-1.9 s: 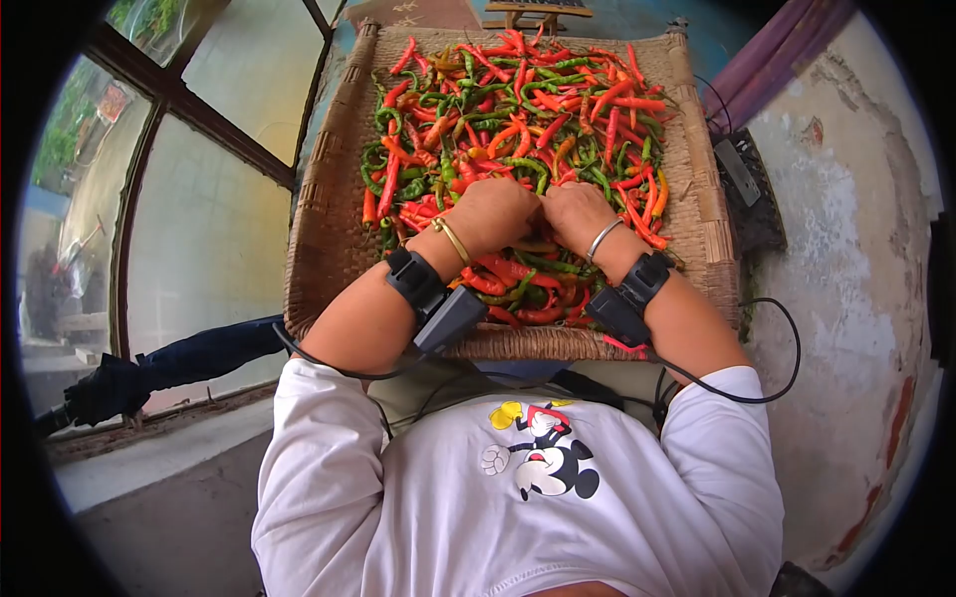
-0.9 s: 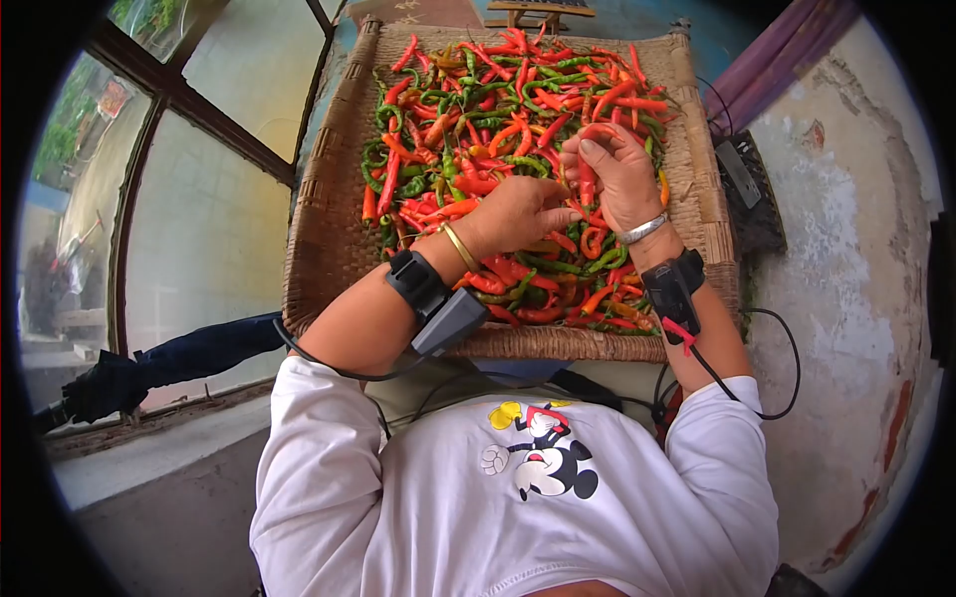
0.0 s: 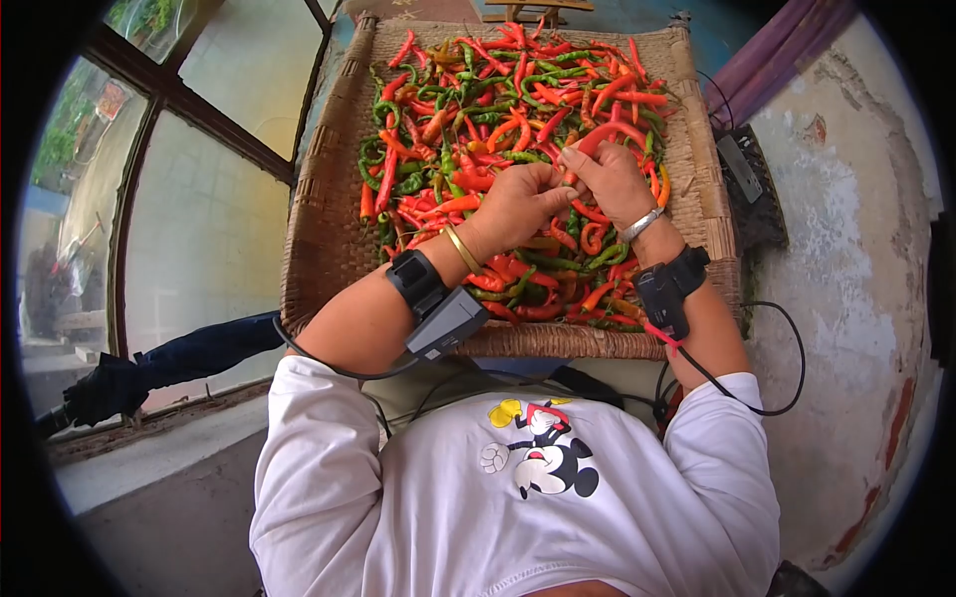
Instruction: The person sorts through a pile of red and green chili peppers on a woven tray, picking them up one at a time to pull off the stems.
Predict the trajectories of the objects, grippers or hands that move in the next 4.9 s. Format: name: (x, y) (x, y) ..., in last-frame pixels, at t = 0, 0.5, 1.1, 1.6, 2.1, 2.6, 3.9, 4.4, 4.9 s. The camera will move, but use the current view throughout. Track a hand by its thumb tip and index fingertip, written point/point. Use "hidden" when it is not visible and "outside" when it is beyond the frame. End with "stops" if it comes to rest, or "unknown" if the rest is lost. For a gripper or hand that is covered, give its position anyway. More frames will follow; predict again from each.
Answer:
curved red chili pepper: (595, 139) (612, 69) hidden hidden hidden hidden hidden hidden hidden
short yellow-orange chili pepper: hidden hidden hidden hidden (573, 177) (579, 164) (609, 81) stops
small orange-red chili pepper: hidden hidden hidden hidden hidden hidden (586, 200) (556, 169) (584, 157)
left hand: (571, 191)/(567, 200) (564, 249)/(561, 240) (533, 248)/(528, 233) (525, 244)/(521, 232) (563, 205)/(548, 191) (556, 162)/(550, 141) (571, 212)/(562, 216) (548, 184)/(542, 191) (530, 135)/(543, 148)
right hand: (567, 150)/(562, 163) (608, 72)/(592, 93) (557, 230)/(553, 223) (555, 256)/(549, 235) (591, 162)/(569, 157) (600, 160)/(584, 170) (587, 165)/(578, 165) (569, 168)/(570, 155) (611, 139)/(600, 153)

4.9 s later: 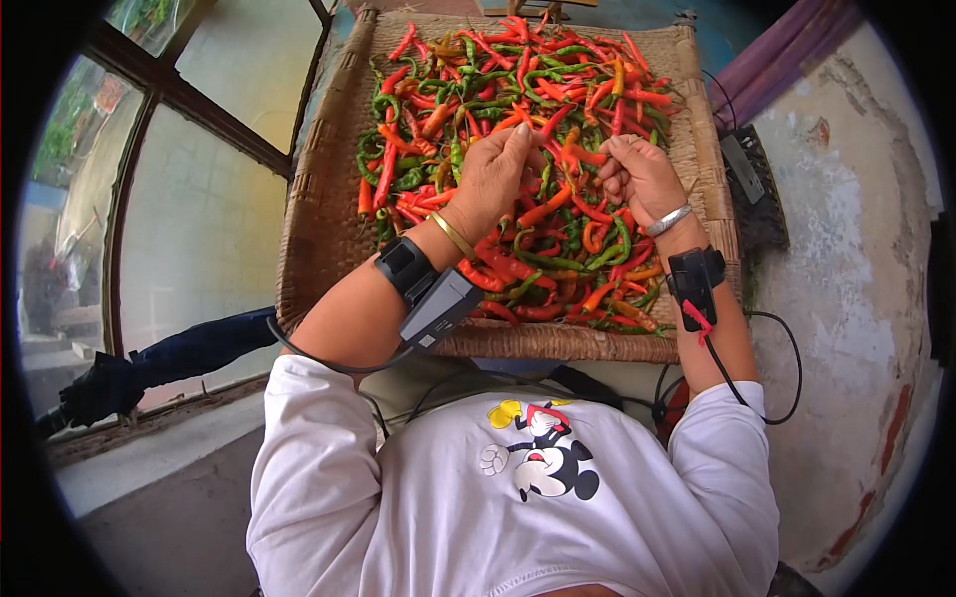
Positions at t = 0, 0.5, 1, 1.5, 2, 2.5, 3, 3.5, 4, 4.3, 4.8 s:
small orange-red chili pepper: (589, 155) (596, 94) (596, 94) (596, 94) (596, 94) hidden hidden hidden hidden hidden hidden
green chili pepper: hidden hidden hidden (568, 211) (572, 157) (597, 106) (626, 86) stops
long slender red chili pepper: (642, 219) (642, 219) (642, 219) (642, 219) (642, 219) (642, 219) (642, 219) (635, 207) (617, 191) (586, 144) (601, 135)
small orange-green chili pepper: hidden hidden hidden hidden hidden hidden hidden hidden (587, 217) (574, 191) (570, 183)
left hand: (534, 132)/(547, 145) (562, 184)/(557, 188) (550, 279)/(544, 262) (546, 222)/(552, 214) (542, 138)/(543, 147) (533, 132)/(524, 123) (558, 216)/(557, 206) (557, 245)/(558, 234) (581, 232)/(583, 209) (583, 211)/(581, 190) (563, 204)/(560, 190)
right hand: (617, 138)/(605, 151) (634, 116)/(618, 113) (572, 237)/(566, 228) (572, 219)/(569, 218) (598, 158)/(571, 152) (615, 139)/(605, 159) (622, 176)/(624, 168) (640, 223)/(646, 204) (619, 199)/(606, 167) (605, 156)/(581, 128) (629, 149)/(606, 128)

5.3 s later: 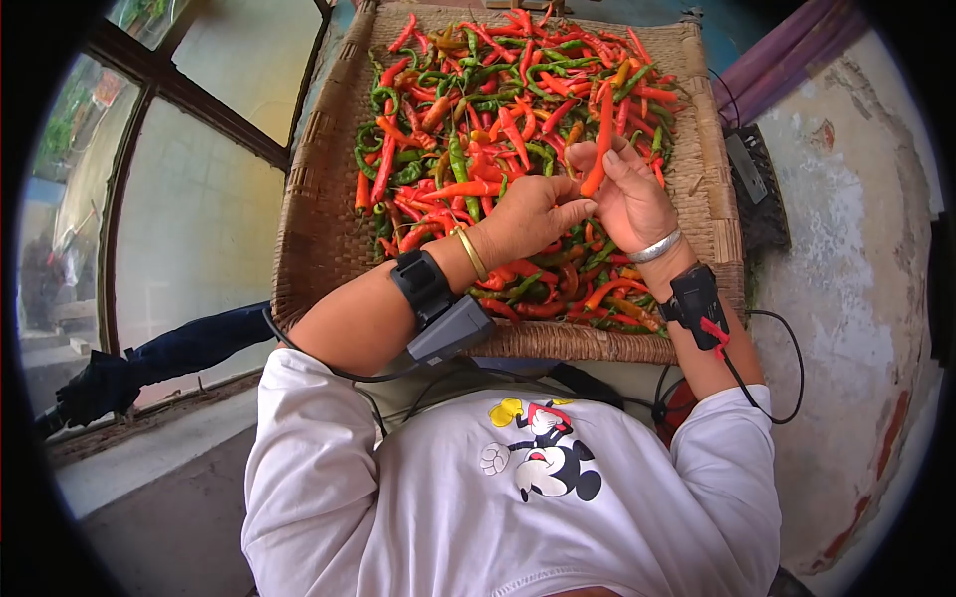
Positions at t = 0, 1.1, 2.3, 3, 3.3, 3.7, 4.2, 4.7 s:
long slender red chili pepper: (603, 137) (626, 123) stops
tapered red chili pepper: hidden hidden (574, 166) (559, 136) (514, 102) hidden hidden hidden
left hand: (590, 209)/(582, 203) (526, 165)/(543, 143) (590, 185)/(582, 151) (568, 156)/(570, 161) (515, 105)/(520, 115) (548, 146)/(550, 148) (555, 225)/(550, 201) (569, 222)/(556, 211)
right hand: (613, 152)/(596, 133) (601, 156)/(590, 163) (582, 170)/(579, 167) (568, 188)/(563, 158) (572, 182)/(572, 143) (575, 225)/(561, 206) (579, 218)/(574, 206) (579, 196)/(582, 191)

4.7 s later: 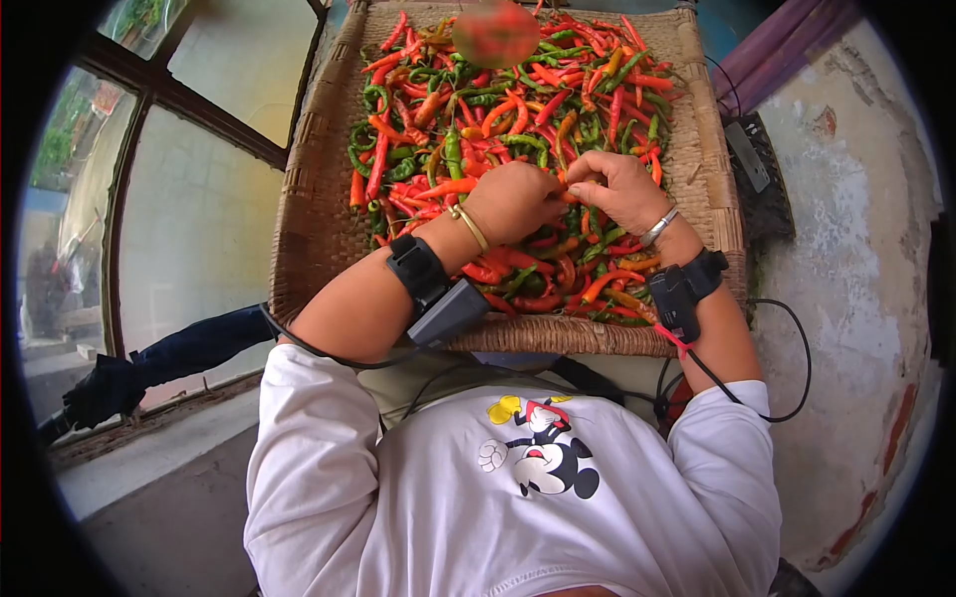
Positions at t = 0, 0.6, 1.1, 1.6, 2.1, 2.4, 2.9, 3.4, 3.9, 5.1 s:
short orange chili pepper: (566, 188) (558, 160) hidden hidden hidden hidden hidden hidden hidden hidden
long orange-red chili pepper: (547, 201) (547, 201) (547, 201) (547, 201) (547, 201) (547, 201) (547, 201) (547, 201) (570, 185) (537, 123)
left hand: (562, 214)/(549, 202) (545, 178)/(533, 194) (542, 172)/(535, 158) (539, 197)/(523, 192) (565, 178)/(567, 166) (583, 187)/(594, 163) (557, 182)/(544, 173) (545, 146)/(543, 135) (554, 219)/(551, 197) (541, 121)/(542, 132)
right hand: (571, 187)/(575, 181) (618, 131)/(597, 146) (592, 148)/(581, 159) (581, 160)/(575, 173) (555, 190)/(552, 172) (565, 176)/(560, 159) (649, 123)/(614, 137) (612, 131)/(588, 148) (590, 148)/(578, 161) (555, 185)/(558, 194)

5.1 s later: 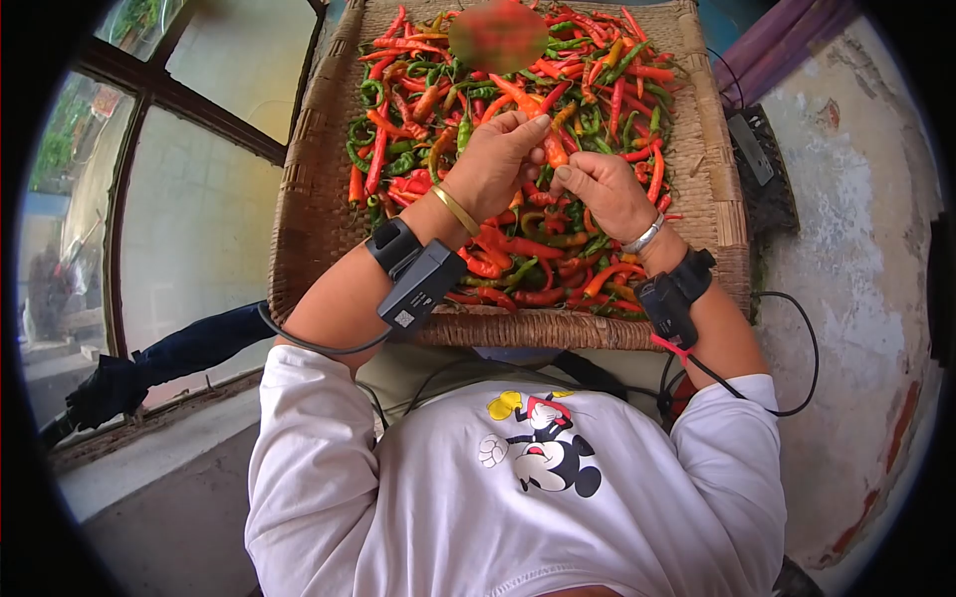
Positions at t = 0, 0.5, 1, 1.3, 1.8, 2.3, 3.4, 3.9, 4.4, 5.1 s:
long orange-red chili pepper: (533, 113) (512, 104) (436, 45) (404, 65) stops
stubby wrinkled orange chili pepper: hidden hidden hidden hidden hidden (576, 161) (517, 109) (568, 124) hidden hidden
curved olive-green chili pepper: hidden hidden hidden hidden hidden hidden hidden (573, 186) (602, 143) (545, 116)
left hand: (539, 112)/(540, 124) (530, 110)/(531, 115) (442, 43)/(460, 57) (471, 56)/(472, 44) (572, 195)/(575, 175) (588, 181)/(584, 155) (517, 91)/(522, 108) (556, 131)/(558, 153) (475, 78)/(481, 90) (571, 143)/(573, 145)
right hand: (554, 177)/(558, 186) (550, 195)/(549, 190) (556, 188)/(556, 187) (558, 204)/(558, 195) (591, 148)/(587, 147) (588, 161)/(591, 148) (580, 158)/(578, 140) (560, 181)/(552, 157) (594, 142)/(591, 146) (579, 145)/(575, 119)

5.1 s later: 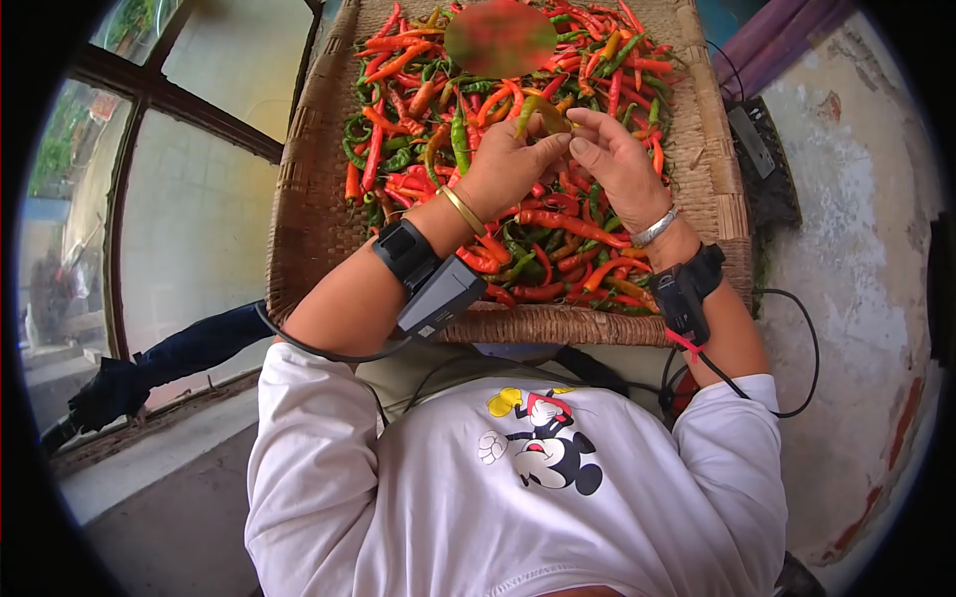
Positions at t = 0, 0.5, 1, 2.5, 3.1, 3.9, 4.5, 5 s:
curved olive-green chili pepper: (541, 109) (535, 112) (536, 142) hidden hidden hidden hidden hidden
short red chili pepper: hidden hidden hidden hidden hidden (596, 171) (537, 108) (517, 119)
left hand: (567, 135)/(570, 138) (559, 124)/(564, 149) (532, 114)/(544, 143) (562, 146)/(572, 143) (448, 51)/(469, 57) (588, 202)/(584, 176) (532, 75)/(557, 90) (517, 95)/(527, 115)
right hand: (575, 137)/(572, 112) (570, 152)/(571, 153) (566, 162)/(560, 156) (573, 150)/(564, 166) (545, 206)/(554, 185) (603, 146)/(593, 155) (567, 161)/(551, 153) (578, 145)/(562, 152)

